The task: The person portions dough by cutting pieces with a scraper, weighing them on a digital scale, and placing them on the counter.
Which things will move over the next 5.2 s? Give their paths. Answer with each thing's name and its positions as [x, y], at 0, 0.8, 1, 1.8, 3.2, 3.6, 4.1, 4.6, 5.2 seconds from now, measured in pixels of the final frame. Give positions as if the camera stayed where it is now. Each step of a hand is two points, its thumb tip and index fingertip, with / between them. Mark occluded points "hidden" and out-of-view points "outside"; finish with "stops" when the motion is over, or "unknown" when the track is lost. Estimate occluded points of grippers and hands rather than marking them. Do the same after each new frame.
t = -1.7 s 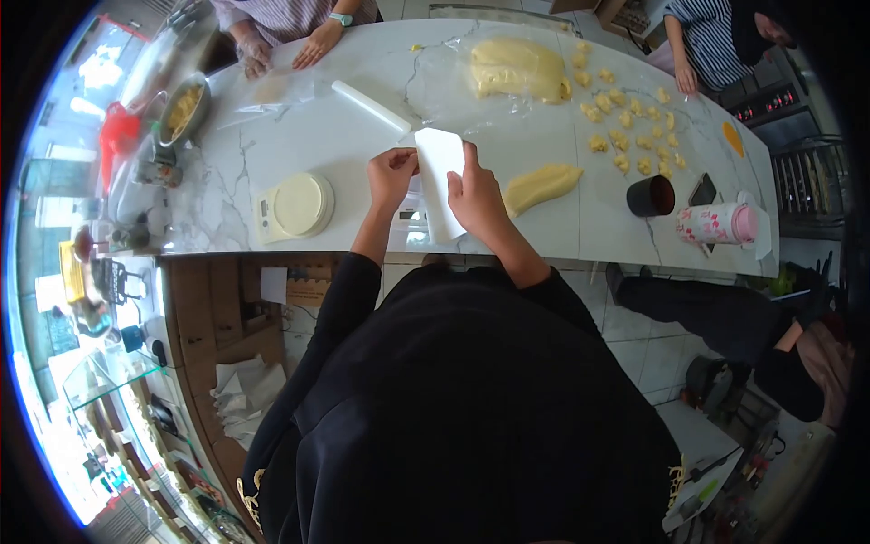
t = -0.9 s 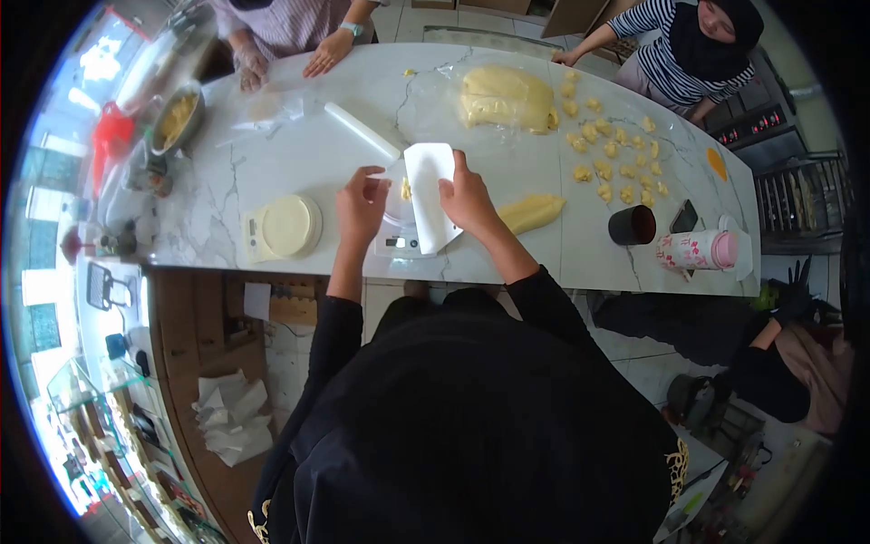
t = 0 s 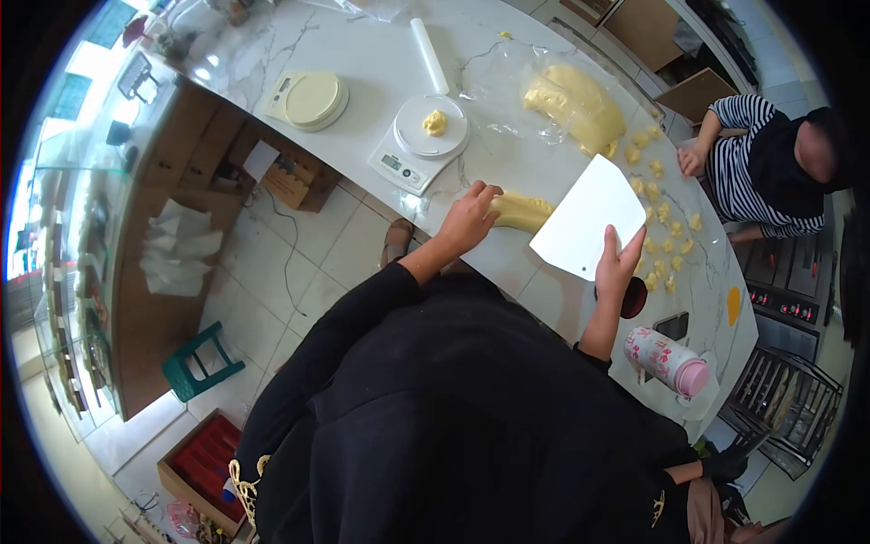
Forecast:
white plastic dough scraper: [590, 220] [593, 238] [580, 246] [574, 312] [511, 203] [481, 183] [522, 204] [529, 240] [520, 242]
small lumpy dough piece: [435, 124] [435, 124] [440, 130] [621, 191] hidden hidden hidden hidden hidden
left hand: [497, 210]/[500, 188] [437, 119]/[443, 96] [438, 138]/[461, 117] [624, 204]/[647, 197] [491, 222]/[491, 195] [480, 209]/[480, 205] [441, 128]/[439, 113] [445, 118]/[450, 92] [493, 200]/[519, 193]
right hand: [613, 222]/[628, 211] [612, 251]/[629, 247] [597, 258]/[616, 256] [584, 328]/[601, 324] [516, 221]/[531, 195] [488, 211]/[495, 183] [537, 201]/[559, 190] [541, 245]/[559, 241] [534, 244]/[555, 239]

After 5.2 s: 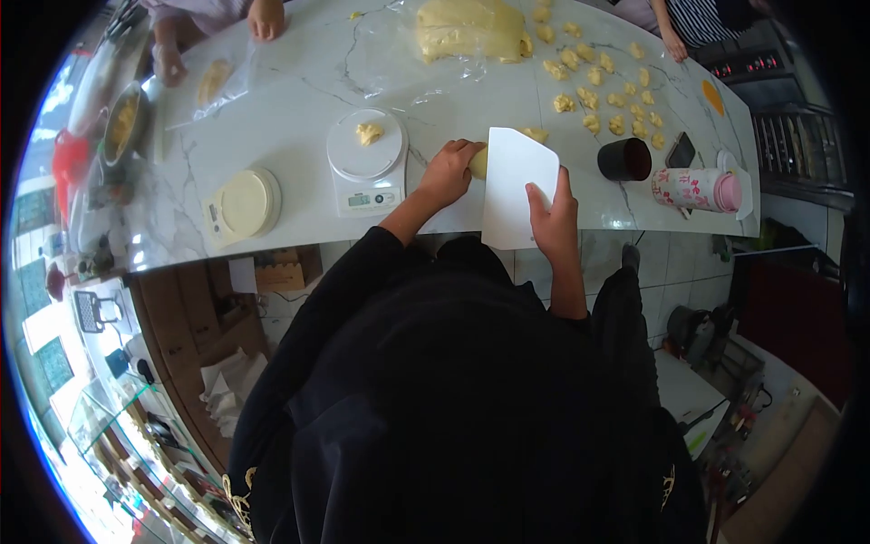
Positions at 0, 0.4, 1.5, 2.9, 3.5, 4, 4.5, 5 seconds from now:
white plastic dough scraper: [519, 188] [481, 186] [527, 161] [518, 186] [599, 169] [529, 161] [460, 171] [469, 186]
left hand: [465, 164]/[482, 142] [452, 186]/[450, 176] [376, 128]/[369, 118] [471, 162]/[464, 139] [493, 133]/[494, 115] [474, 171]/[465, 168] [447, 182]/[443, 180] [394, 145]/[391, 139]
right hand: [532, 181]/[545, 163] [485, 175]/[493, 143] [541, 154]/[545, 126] [530, 176]/[536, 143] [613, 166]/[620, 148] [539, 150]/[535, 117] [480, 192]/[476, 155] [479, 180]/[493, 145]

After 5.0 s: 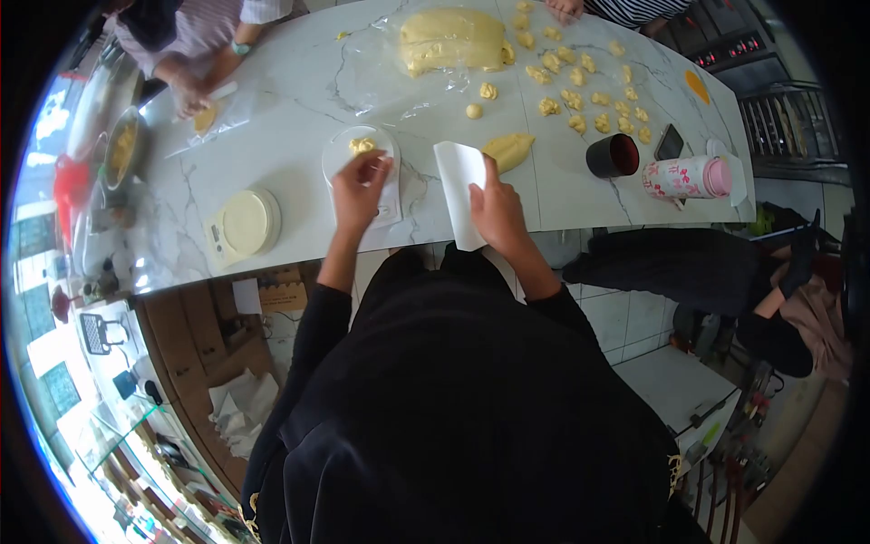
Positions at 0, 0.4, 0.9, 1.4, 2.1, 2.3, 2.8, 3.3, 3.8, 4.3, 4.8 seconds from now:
white plastic dough scraper: [461, 193] [494, 213] [492, 202] [554, 170] [555, 139] [561, 147] [557, 179] [525, 205] [492, 209] [466, 201] [467, 169]
left hand: [386, 158]/[383, 153] [369, 150]/[362, 137] [365, 150]/[362, 140] [345, 160]/[329, 139] [313, 211]/[292, 203] [303, 201]/[282, 194] [326, 150]/[315, 132] [313, 158]/[307, 139] [449, 194]/[452, 169] [446, 184]/[443, 176] [410, 165]/[391, 152]
right hand: [470, 187]/[481, 152] [506, 208]/[527, 183] [504, 199]/[522, 172] [564, 162]/[576, 139] [565, 132]/[571, 108] [572, 138]/[578, 114] [571, 169]/[582, 147] [542, 199]/[557, 177] [502, 205]/[522, 179] [472, 207]/[482, 174] [474, 163]/[474, 132]

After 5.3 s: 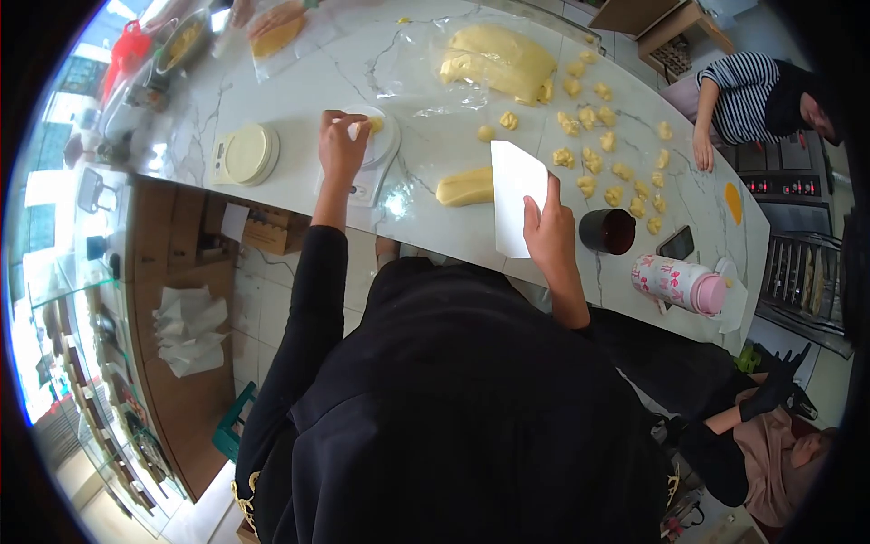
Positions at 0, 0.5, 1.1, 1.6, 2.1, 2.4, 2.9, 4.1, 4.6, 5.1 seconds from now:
white plastic dough scraper: [518, 197] [540, 183] [563, 205] [574, 265] [641, 297] [638, 327] [627, 356] [524, 215] [474, 224] [456, 224]
small lumpy dough piece: [374, 125] [374, 125] [374, 125] [370, 129] [428, 82] [648, 170] [686, 210] stops
smooth round dough ball: [487, 133] [487, 133] [487, 133] [487, 133] [487, 133] [487, 133] hidden [350, 129] stops
left hand: [366, 121]/[359, 113] [286, 125]/[269, 116] [309, 100]/[299, 84] [369, 132]/[380, 109] [430, 91]/[437, 75] [643, 169]/[672, 168] [712, 197]/[720, 195] [353, 133]/[352, 113] [423, 189]/[432, 149] [439, 195]/[441, 183]
right hand: [527, 195]/[544, 167] [552, 183]/[572, 162] [579, 208]/[605, 202] [591, 273]/[619, 278] [648, 311]/[666, 313] [639, 342]/[651, 341] [627, 370]/[632, 369] [541, 231]/[557, 212] [487, 237]/[508, 219] [467, 223]/[485, 203]

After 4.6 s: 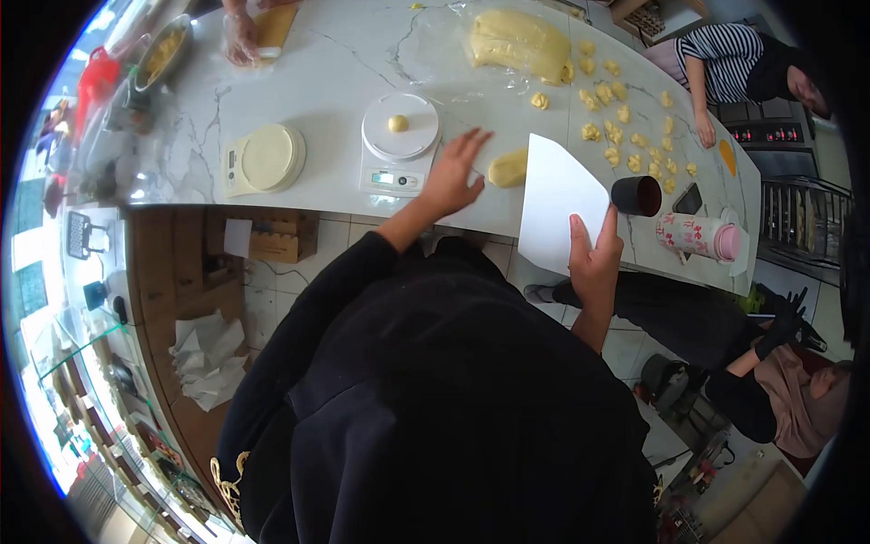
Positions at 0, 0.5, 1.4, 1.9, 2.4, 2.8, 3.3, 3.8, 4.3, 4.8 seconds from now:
white plastic dough scraper: [560, 204] [532, 205] [524, 163] [542, 178] [550, 190] [557, 179] [510, 190] [611, 200] [625, 249] [642, 260]
smooth round dough ball: [397, 124] [397, 124] [397, 124] [397, 124] [397, 124] [397, 124] [397, 124] [400, 117] [595, 140] [600, 166]
left hand: [482, 174]/[490, 134] [491, 178]/[491, 166] [378, 113]/[371, 101] [396, 111]/[379, 86] [489, 191]/[503, 162] [501, 173]/[496, 165] [484, 188]/[473, 159] [406, 132]/[413, 112] [596, 145]/[608, 135] [592, 135]/[609, 116]
right hand: [577, 215]/[588, 197] [545, 203]/[557, 183] [533, 159]/[545, 135] [555, 178]/[573, 163] [565, 191]/[581, 184] [570, 176]/[586, 158] [518, 183]/[524, 155] [621, 202]/[637, 185] [635, 256]/[648, 246] [650, 265]/[658, 255]

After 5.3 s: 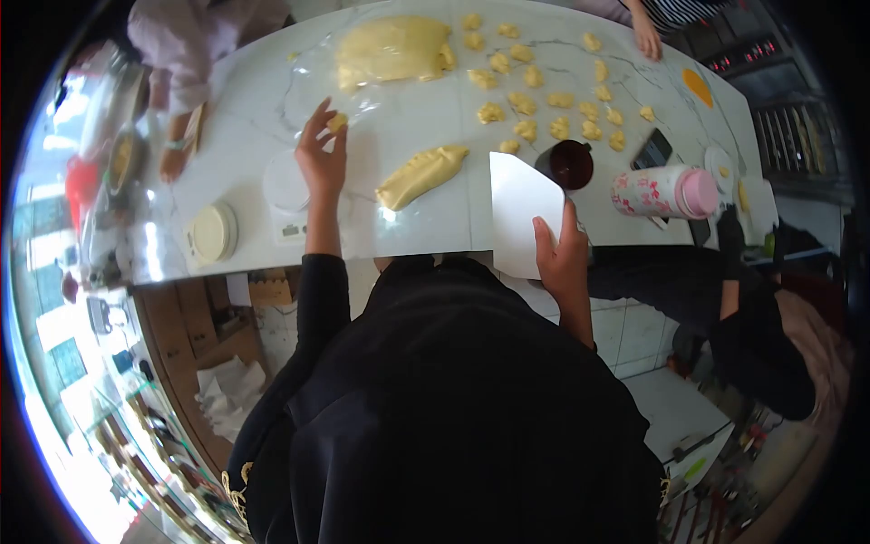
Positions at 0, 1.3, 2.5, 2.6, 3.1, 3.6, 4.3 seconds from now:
white plastic dough scraper: [525, 214] [364, 205] [404, 211] [402, 208] [387, 219] [362, 197] [406, 196]
small lumpy dough piece: [336, 122] [288, 179] stops
left hand: [343, 122]/[335, 100] [372, 212]/[370, 203] [374, 211]/[361, 176] [391, 214]/[383, 182] [374, 206]/[369, 202] [307, 203]/[297, 193] [266, 180]/[243, 168]
right hand: [539, 217]/[553, 190] [377, 226]/[381, 197] [414, 204]/[431, 182] [411, 202]/[427, 178] [393, 212]/[393, 182] [367, 189]/[360, 162] [413, 196]/[427, 168]

